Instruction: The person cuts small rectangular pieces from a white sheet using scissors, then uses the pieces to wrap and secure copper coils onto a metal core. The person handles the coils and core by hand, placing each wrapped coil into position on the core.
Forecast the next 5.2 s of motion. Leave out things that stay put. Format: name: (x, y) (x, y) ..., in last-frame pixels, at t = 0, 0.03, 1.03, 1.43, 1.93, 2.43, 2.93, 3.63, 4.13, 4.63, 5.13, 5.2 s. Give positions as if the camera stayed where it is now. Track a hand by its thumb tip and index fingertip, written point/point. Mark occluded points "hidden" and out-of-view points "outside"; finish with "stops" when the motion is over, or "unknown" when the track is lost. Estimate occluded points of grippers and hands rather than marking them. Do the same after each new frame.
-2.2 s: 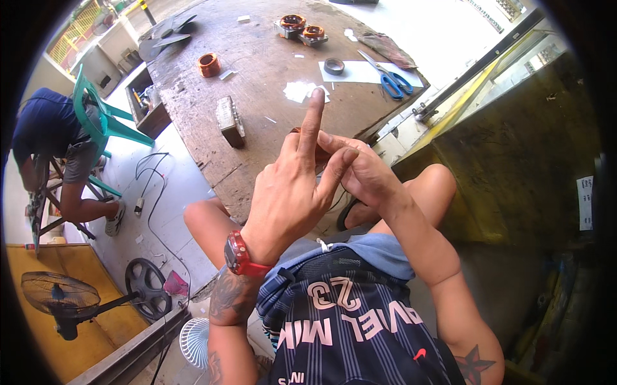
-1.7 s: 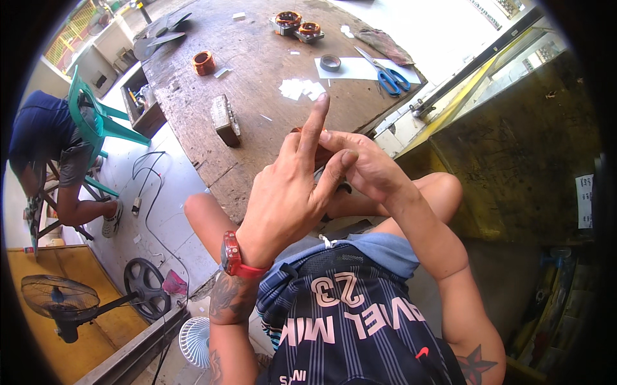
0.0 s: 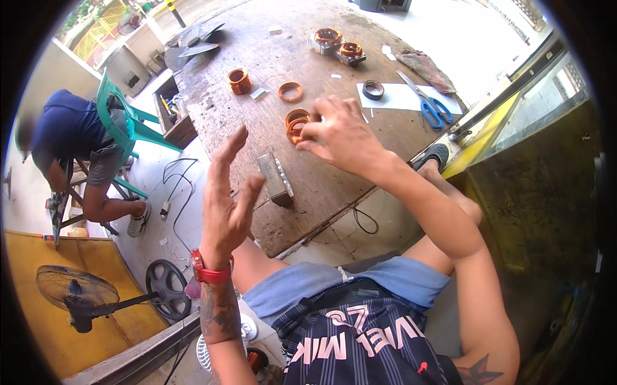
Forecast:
copper wire coil: (304, 130) (303, 126) (316, 137) (315, 131) (310, 126) (310, 128) (355, 127) (326, 143) (319, 143) (321, 138) (313, 145) (312, 144)
copper wire coil: (301, 132) (300, 128) (310, 152) (310, 152) (306, 140) (307, 138) (311, 144) stops
left hand: (276, 182)/(241, 128) (267, 172)/(239, 125) (290, 166)/(296, 160) (297, 152)/(278, 146) (307, 138)/(292, 120) (297, 138)/(292, 116) (319, 118)/(319, 89) (316, 135)/(327, 125) (313, 135)/(315, 122) (329, 190)/(321, 173) (313, 160)/(290, 151) (312, 158)/(289, 148)
right hand: (304, 146)/(307, 134) (302, 145)/(307, 133) (313, 135)/(318, 139) (315, 136)/(320, 136) (321, 128)/(321, 131) (323, 123)/(322, 128) (362, 120)/(348, 130) (334, 139)/(319, 142) (324, 162)/(316, 151) (328, 148)/(312, 145) (318, 172)/(314, 156) (316, 171)/(312, 156)

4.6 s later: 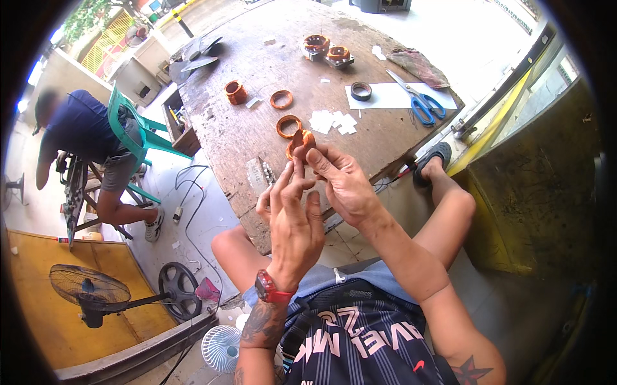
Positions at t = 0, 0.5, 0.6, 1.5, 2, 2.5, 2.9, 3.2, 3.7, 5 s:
copper wire coil: (304, 144) (296, 151) (294, 151) (296, 171) (322, 150) (314, 152) (315, 146) (322, 140) (330, 152) (292, 177)
left hand: (313, 193)/(304, 177) (294, 165)/(273, 158) (293, 164)/(272, 155) (281, 162)/(281, 149) (339, 200)/(320, 174) (349, 208)/(341, 192) (341, 246)/(343, 224) (316, 269)/(322, 250) (297, 139)/(282, 123) (243, 213)/(249, 197)
right hand: (311, 153)/(297, 151) (303, 177)/(299, 162) (301, 176)/(298, 161) (304, 187)/(293, 174) (339, 160)/(320, 152) (327, 164)/(310, 158) (325, 159)/(310, 151) (330, 156)/(317, 154) (334, 168)/(324, 161) (307, 189)/(300, 184)

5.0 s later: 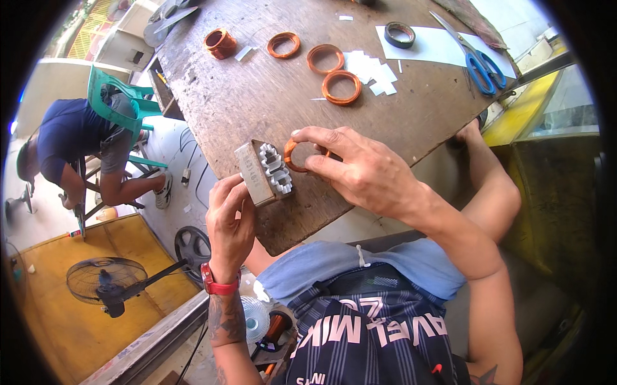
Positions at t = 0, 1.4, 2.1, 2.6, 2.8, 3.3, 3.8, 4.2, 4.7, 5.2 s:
copper wire coil: (306, 154) (296, 167) (289, 167) (280, 165) (278, 164) (277, 165) (269, 162) stops
left hand: (246, 199)/(251, 180) (252, 190)/(252, 175) (256, 197)/(265, 170) (254, 195)/(254, 174) (251, 198)/(247, 174) (250, 205)/(257, 193) (242, 190)/(230, 168) (241, 190)/(234, 170) stops
right hand: (327, 170)/(316, 164) (315, 176)/(304, 168) (317, 174)/(304, 165) (295, 182)/(292, 171) (291, 179)/(287, 166) (313, 180)/(296, 169) (287, 165)/(283, 153) (288, 162)/(283, 146) (291, 165)/(287, 157) (286, 163)/(280, 146)

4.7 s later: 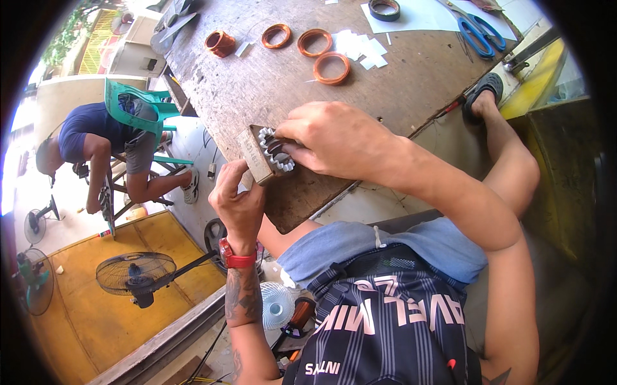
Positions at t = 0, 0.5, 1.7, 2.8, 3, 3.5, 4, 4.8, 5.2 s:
copper wire coil: (276, 147) (277, 144) (279, 148) hidden hidden (290, 149) stops
small white insulation piece: hidden hidden hidden hidden hidden hidden (419, 103) (363, 187) (361, 198)
left hand: (253, 178)/(249, 163) (254, 174)/(247, 159) (264, 168)/(254, 147) (274, 139)/(241, 123) (263, 131)/(238, 124) (297, 169)/(249, 121) (394, 98)/(364, 71) (356, 199)/(352, 180) (351, 205)/(347, 186)
right hand: (294, 145)/(290, 138) (287, 143)/(281, 128) (291, 147)/(287, 131) (280, 185)/(289, 132) (273, 172)/(292, 130) (334, 171)/(363, 99) (435, 129)/(431, 107) (370, 186)/(366, 176) (368, 211)/(362, 188)

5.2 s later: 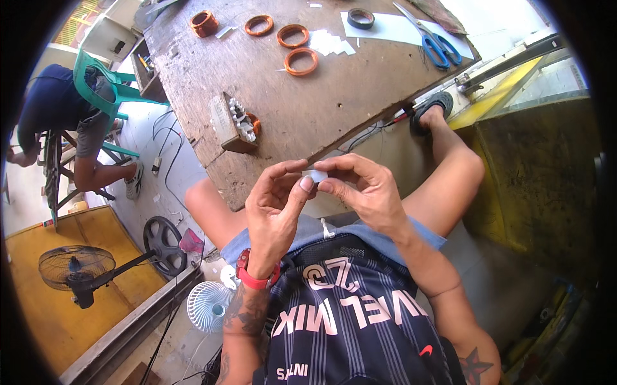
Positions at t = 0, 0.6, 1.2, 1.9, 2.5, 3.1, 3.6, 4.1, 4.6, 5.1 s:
small white insulation piece: (316, 177) (315, 193) (306, 190) (295, 128) (274, 132) (255, 136) (258, 138) (255, 140) (252, 141) (216, 187)
small white insulation piece: hidden hidden hidden hidden (292, 100) (304, 96) stops
left hand: (307, 182)/(302, 166) (307, 201)/(304, 189) (298, 197)/(291, 185) (236, 191)/(224, 179) (237, 162)/(226, 145) (233, 162)/(226, 143) (236, 162)/(229, 143) (239, 162)/(229, 141) (239, 163)/(230, 138) (215, 193)/(208, 177)
right hand: (322, 189)/(318, 168) (321, 193)/(321, 185) (309, 193)/(310, 179) (296, 146)/(292, 133) (295, 99)/(300, 91) (272, 152)/(263, 140) (271, 145)/(269, 132) (267, 144)/(266, 132) (276, 160)/(265, 140) (266, 188)/(260, 154)

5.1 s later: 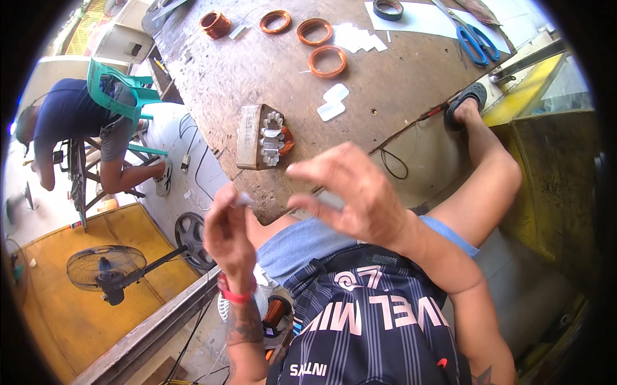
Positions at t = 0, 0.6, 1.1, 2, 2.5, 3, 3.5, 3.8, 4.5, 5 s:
copper wire coil: (285, 141) (285, 141) hidden hidden (282, 139) (281, 140) (279, 141) (287, 141) (286, 149) (285, 154)
small white insulation piece: (244, 199) (303, 159) hidden hidden (284, 125) (276, 121) (274, 127) hidden hidden hidden
left hand: (243, 205)/(234, 191) (242, 184)/(228, 167) (256, 140)/(255, 117) (262, 136)/(256, 109) (265, 136)/(250, 108) (266, 137)/(253, 113) (265, 138)/(252, 114) (232, 147)/(216, 89) (280, 133)/(221, 90) (248, 155)/(241, 82)
right hand: (296, 204)/(287, 170) (322, 170)/(312, 159) (285, 136)/(294, 127) (282, 132)/(288, 120) (298, 137)/(292, 120) (289, 136)/(284, 116) (304, 145)/(286, 127) (290, 164)/(288, 122) (277, 158)/(294, 126) (358, 173)/(361, 159)

